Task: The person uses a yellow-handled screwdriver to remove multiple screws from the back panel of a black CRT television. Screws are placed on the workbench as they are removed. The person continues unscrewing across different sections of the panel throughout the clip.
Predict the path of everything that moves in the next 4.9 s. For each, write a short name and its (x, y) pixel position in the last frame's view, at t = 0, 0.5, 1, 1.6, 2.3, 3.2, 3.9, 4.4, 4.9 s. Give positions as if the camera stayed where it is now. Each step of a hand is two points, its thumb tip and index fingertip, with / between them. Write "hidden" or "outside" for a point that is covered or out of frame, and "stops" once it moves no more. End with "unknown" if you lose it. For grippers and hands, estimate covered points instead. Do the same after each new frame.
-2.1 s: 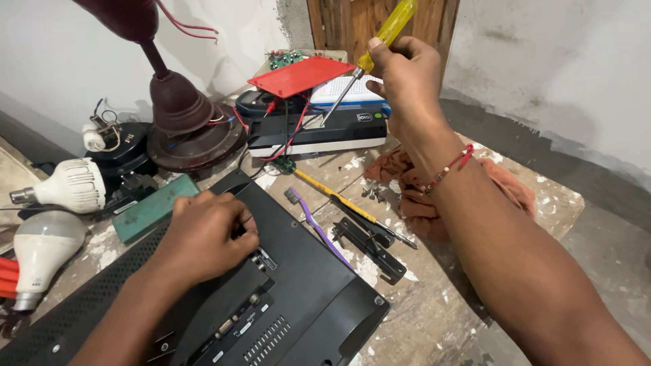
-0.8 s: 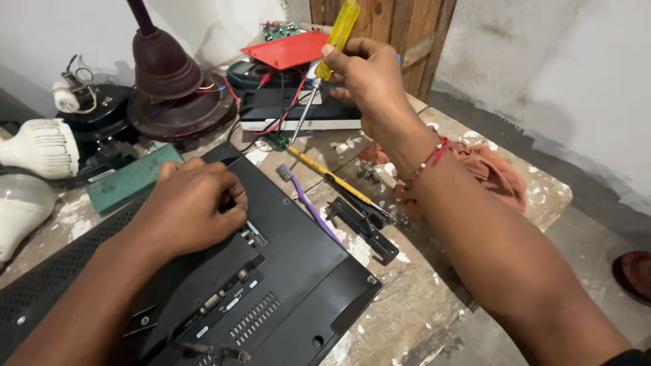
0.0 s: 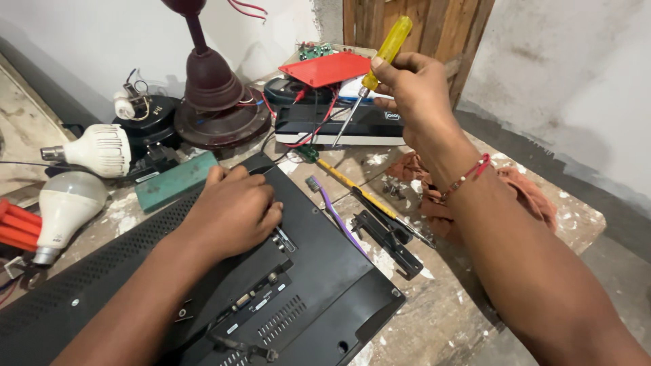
yellow-handled screwdriver: (370, 80) (371, 80) (409, 58) (437, 54) (434, 55) (403, 71) (333, 131) (325, 150) (325, 147)
left hand: (276, 210)/(259, 216) (269, 221)/(268, 212) (292, 193)/(285, 190) (363, 158)/(358, 159) (364, 158)/(362, 159) (293, 158)/(288, 148) (197, 215)/(189, 200) (193, 208)/(190, 199) (204, 206)/(199, 198)
right hand: (375, 58)/(377, 64) (375, 59)/(377, 65) (419, 38)/(419, 43) (452, 32)/(448, 41) (451, 32)/(445, 41) (416, 49)/(414, 53) (350, 111)/(342, 103) (326, 117)/(327, 114) (329, 114)/(332, 109)

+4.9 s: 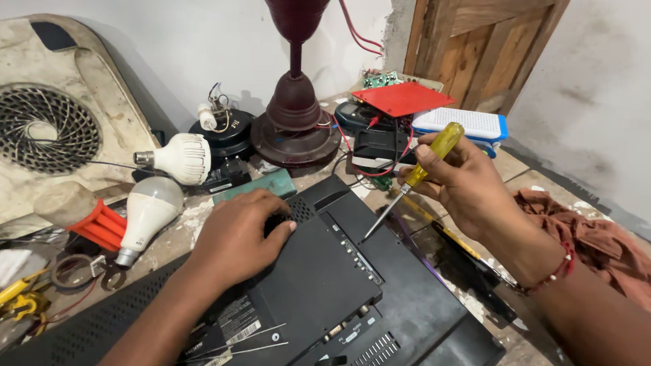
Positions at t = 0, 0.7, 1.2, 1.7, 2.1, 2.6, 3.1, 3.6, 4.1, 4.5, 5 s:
yellow-handled screwdriver: (413, 180) (392, 146) (349, 159) (348, 158) (342, 159) (330, 162) (321, 159) (328, 164) (323, 168) (329, 171) (322, 175)
left hand: (291, 227)/(283, 217) (292, 228)/(281, 216) (292, 228)/(283, 215) (292, 229)/(281, 220) (292, 230)/(281, 220) (311, 185)/(319, 176) (315, 195)/(322, 191) (317, 199)/(317, 196) (322, 202)/(311, 197) (324, 206)/(314, 204) (324, 212)/(309, 210)
right hand: (425, 149)/(422, 143) (407, 114)/(412, 98) (356, 131)/(357, 115) (351, 130)/(353, 114) (344, 131)/(345, 106) (334, 141)/(324, 106) (318, 131)/(316, 98) (310, 127)/(321, 92) (318, 128)/(316, 97) (307, 136)/(316, 101) (309, 139)/(293, 104)

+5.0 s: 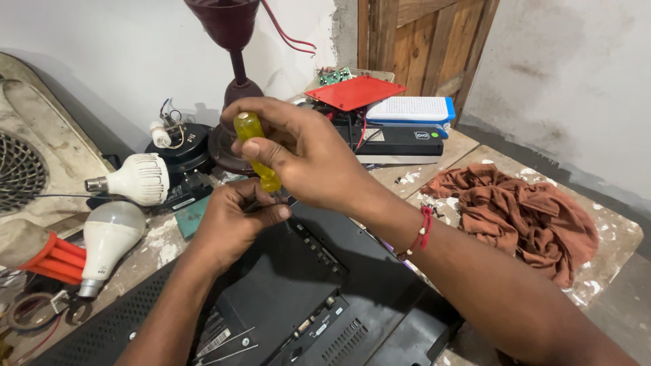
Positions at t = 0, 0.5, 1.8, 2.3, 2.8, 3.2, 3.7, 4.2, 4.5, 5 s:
yellow-handled screwdriver: (267, 177) (273, 171) (301, 160) (280, 169) (267, 159) (270, 166) (273, 164) (267, 170) (255, 179) (252, 173)
left hand: (286, 213)/(270, 213) (277, 217)/(272, 211) (236, 240)/(233, 231) (234, 238)/(229, 225) (231, 241)/(225, 230) (230, 243)/(229, 231) (228, 244)/(227, 232) (230, 243)/(228, 234) (232, 238)/(231, 230) (275, 218)/(274, 209)
right hand: (248, 144)/(227, 112) (241, 141)/(245, 105) (283, 118)/(307, 101) (247, 142)/(264, 110) (233, 162)/(220, 111) (239, 150)/(243, 98) (233, 150)/(230, 102) (232, 156)/(230, 113) (243, 166)/(208, 121) (240, 164)/(205, 118)

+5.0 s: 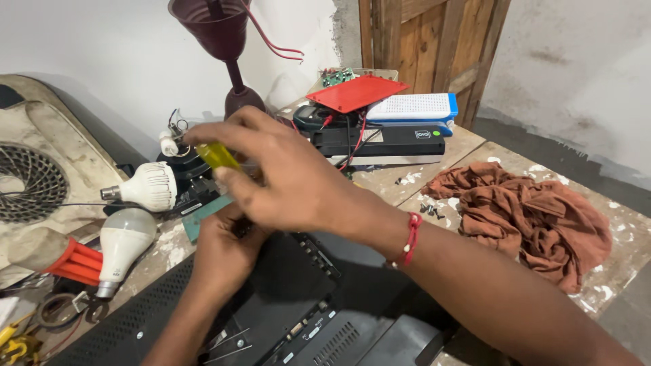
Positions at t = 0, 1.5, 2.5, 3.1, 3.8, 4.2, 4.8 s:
yellow-handled screwdriver: (234, 183) (252, 182) (257, 179) (251, 184) (238, 190) (242, 192) (249, 188)
left hand: (271, 223)/(271, 213) (284, 215)/(276, 210) (281, 208)/(268, 208) (277, 215)/(275, 208) (268, 215)/(272, 207) (272, 217)/(269, 207) (283, 216)/(282, 204)
right hand: (222, 174)/(185, 132) (218, 158)/(208, 116) (223, 163)/(216, 127) (219, 175)/(203, 128) (226, 164)/(188, 131) (230, 174)/(191, 136) (241, 159)/(200, 119)

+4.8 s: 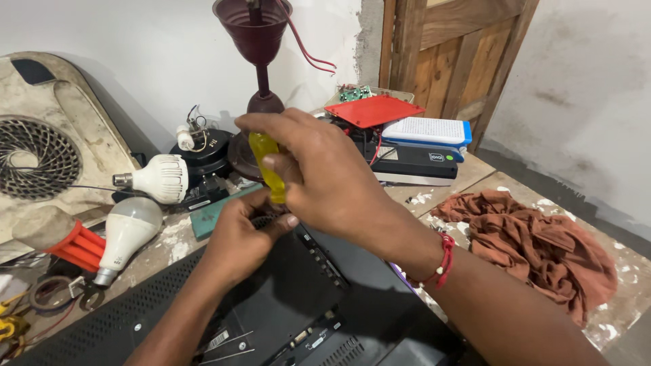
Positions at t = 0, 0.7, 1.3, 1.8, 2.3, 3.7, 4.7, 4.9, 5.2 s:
yellow-handled screwdriver: (277, 188) (274, 187) (270, 175) (271, 175) (269, 178) (403, 78) (503, 108) stops
left hand: (296, 222)/(296, 209) (295, 223)/(285, 220) (292, 226)/(289, 218) (274, 225)/(274, 210) (270, 233)/(279, 236) (289, 238)/(284, 236) (401, 203)/(395, 201) (405, 203)/(401, 200) (398, 206)/(397, 197)
right hand: (271, 160)/(240, 116) (248, 160)/(248, 108) (253, 154)/(256, 101) (240, 168)/(249, 127) (250, 161)/(249, 132) (416, 34)/(414, 37) (516, 69)/(513, 81) stops

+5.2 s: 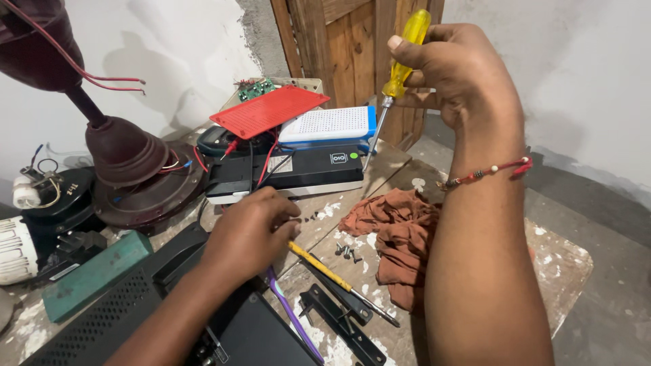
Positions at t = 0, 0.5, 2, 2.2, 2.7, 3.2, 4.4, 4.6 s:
yellow-handled screwdriver: (394, 89) (346, 98) (200, 166) (159, 236) (173, 265) (118, 333) outside outside
left hand: (296, 229)/(296, 217) (273, 184)/(282, 185) outside outside outside outside outside outside
right hand: (392, 37)/(400, 51) (340, 50)/(345, 54) (170, 113)/(176, 92) (135, 194)/(144, 172) (169, 226)/(167, 204) (109, 290)/(115, 259) outside/(26, 331) outside/(22, 334)

